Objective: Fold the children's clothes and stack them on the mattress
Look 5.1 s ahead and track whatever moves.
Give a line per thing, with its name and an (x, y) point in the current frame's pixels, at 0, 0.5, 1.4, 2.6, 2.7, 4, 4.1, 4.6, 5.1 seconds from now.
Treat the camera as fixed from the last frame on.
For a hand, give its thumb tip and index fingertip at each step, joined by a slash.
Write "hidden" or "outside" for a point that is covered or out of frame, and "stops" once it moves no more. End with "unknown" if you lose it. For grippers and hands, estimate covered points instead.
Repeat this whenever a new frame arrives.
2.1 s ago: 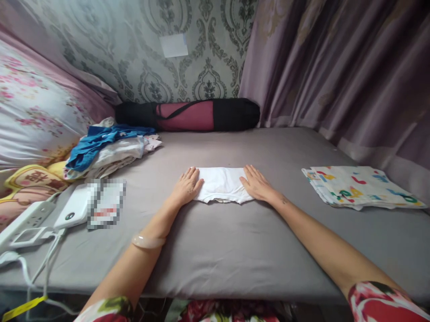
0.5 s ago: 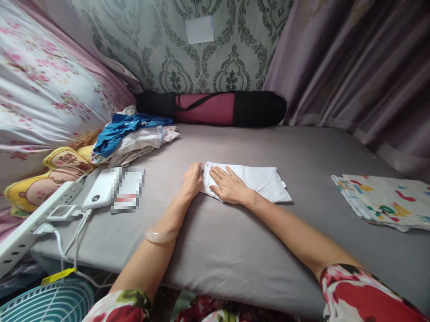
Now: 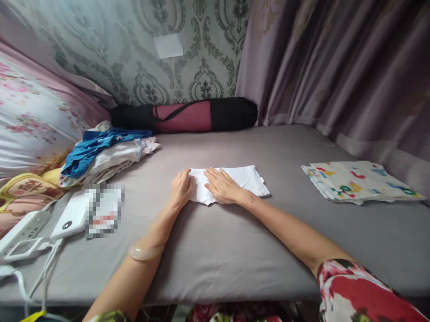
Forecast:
folded white child's shirt: (228, 183) (228, 183) (227, 185) (336, 181) (380, 175) outside outside outside (302, 143)
left hand: (192, 177)/(194, 170) (216, 182)/(213, 172) (194, 181)/(187, 187) (271, 163)/(272, 157) (288, 160)/(289, 153) (327, 180)/(323, 174) (328, 181)/(324, 175) (328, 181)/(324, 180) (319, 177)/(320, 181)
right hand: (206, 185)/(204, 173) (234, 180)/(237, 169) (257, 178)/(257, 178) (330, 176)/(317, 171) (365, 173)/(348, 166) (411, 171)/(392, 168) (407, 173)/(390, 170) (397, 181)/(387, 176) (361, 170)/(364, 168)

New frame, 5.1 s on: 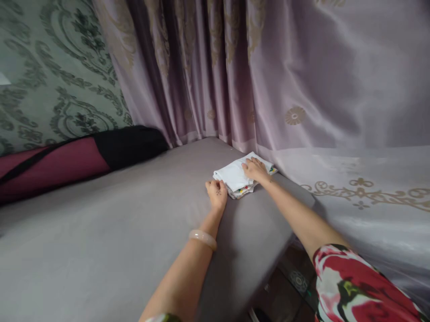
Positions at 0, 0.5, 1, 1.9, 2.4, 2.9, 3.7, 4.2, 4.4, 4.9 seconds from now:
blue Pepsi T-shirt: outside outside outside outside outside outside (4, 197) (53, 204) (58, 204) (96, 203)
left hand: (221, 181)/(223, 185) (184, 198)/(187, 200) (90, 248)/(96, 249) outside outside outside outside outside outside (31, 157)/(46, 175)
right hand: (243, 165)/(246, 162) (219, 180)/(217, 172) (216, 183)/(212, 172) (96, 273)/(96, 251) (97, 273)/(97, 253) unknown

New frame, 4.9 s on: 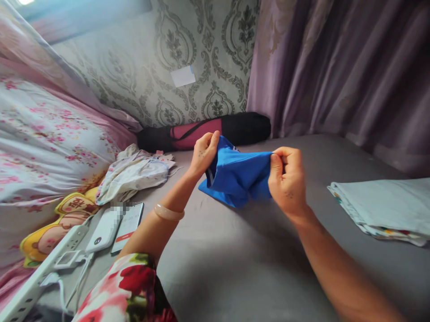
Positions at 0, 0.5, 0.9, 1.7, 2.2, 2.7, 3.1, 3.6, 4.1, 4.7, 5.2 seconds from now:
blue Pepsi T-shirt: (239, 174) (261, 193) (261, 198) (252, 198) (232, 187) (238, 182) (259, 207) (248, 197) (250, 207) (243, 213) (231, 219)
left hand: (221, 132)/(219, 145) (228, 166)/(226, 171) (235, 168)/(238, 186) (238, 193)/(228, 197) (206, 160)/(200, 160) (205, 84)/(213, 87) (215, 116)/(220, 116) (205, 144)/(207, 144) (211, 162)/(211, 161) (209, 178)/(207, 173) (203, 182)/(198, 180)
right hand: (276, 156)/(273, 155) (280, 167)/(280, 172) (269, 175)/(268, 179) (235, 223)/(234, 229) (243, 200)/(240, 204) (265, 177)/(262, 153) (279, 200)/(251, 182) (272, 169)/(261, 168) (271, 178)/(264, 168) (260, 187)/(261, 182) (260, 225)/(254, 216)

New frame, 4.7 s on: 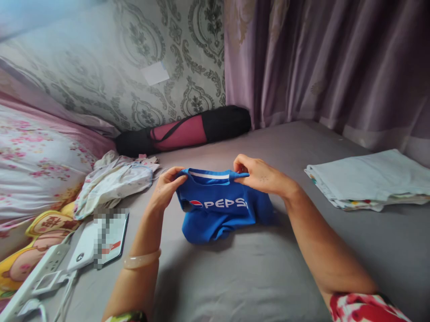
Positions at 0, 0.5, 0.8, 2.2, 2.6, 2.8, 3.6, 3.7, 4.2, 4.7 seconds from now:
blue Pepsi T-shirt: (220, 206) (211, 213) (216, 217) (217, 217) (220, 210) (220, 209) (214, 207) (213, 204) (199, 184) (208, 168)
left hand: (189, 176)/(187, 171) (184, 181)/(178, 179) (186, 190)/(182, 187) (184, 195)/(180, 194) (187, 194)/(182, 194) (186, 193)/(182, 194) (181, 183)/(181, 185) (178, 177)/(180, 179) (117, 120)/(126, 140) (141, 111)/(142, 111)
right hand: (237, 179)/(238, 173) (240, 215)/(234, 207) (234, 229)/(236, 225) (244, 227)/(246, 226) (250, 185)/(242, 183) (244, 180)/(241, 182) (233, 167)/(233, 167) (231, 160)/(232, 160) (214, 113)/(217, 114) (228, 78)/(233, 83)

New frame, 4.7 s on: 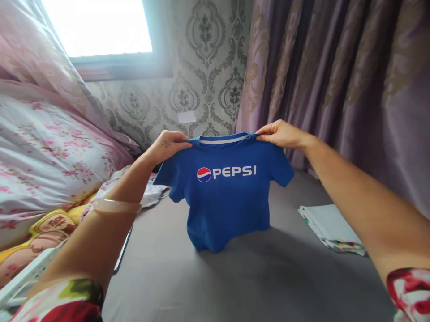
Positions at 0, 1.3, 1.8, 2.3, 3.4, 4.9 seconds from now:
blue Pepsi T-shirt: (227, 190) (232, 171) (230, 168) hidden (228, 233) (227, 224)
left hand: (194, 145)/(191, 144) (201, 138)/(198, 139) (196, 130)/(196, 131) (168, 109)/(177, 101) (204, 187)/(204, 187) (196, 187)/(193, 193)
right hand: (249, 138)/(250, 140) (252, 140)/(251, 142) (260, 127)/(257, 127) (298, 114)/(281, 105) (242, 189)/(241, 189) (258, 190)/(259, 194)

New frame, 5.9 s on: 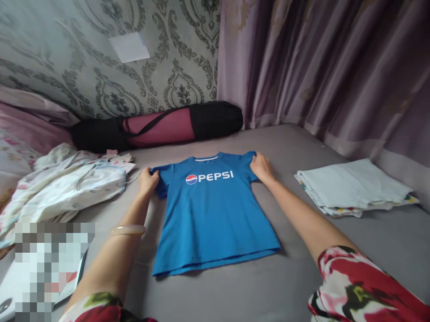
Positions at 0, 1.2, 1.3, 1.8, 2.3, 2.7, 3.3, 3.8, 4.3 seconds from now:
left hand: (160, 171)/(159, 172) (194, 171)/(186, 163) (186, 173)/(180, 166) (167, 182)/(162, 174) (166, 271)/(162, 242) (161, 272)/(164, 244) (149, 277)/(160, 258) (148, 284)/(160, 274) (149, 286)/(160, 269)
right hand: (255, 158)/(253, 158) (224, 164)/(227, 156) (231, 164)/(235, 156) (252, 170)/(256, 157) (278, 256)/(259, 234) (276, 240)/(263, 230) (286, 249)/(271, 245) (293, 257)/(282, 260) (295, 254)/(289, 256)

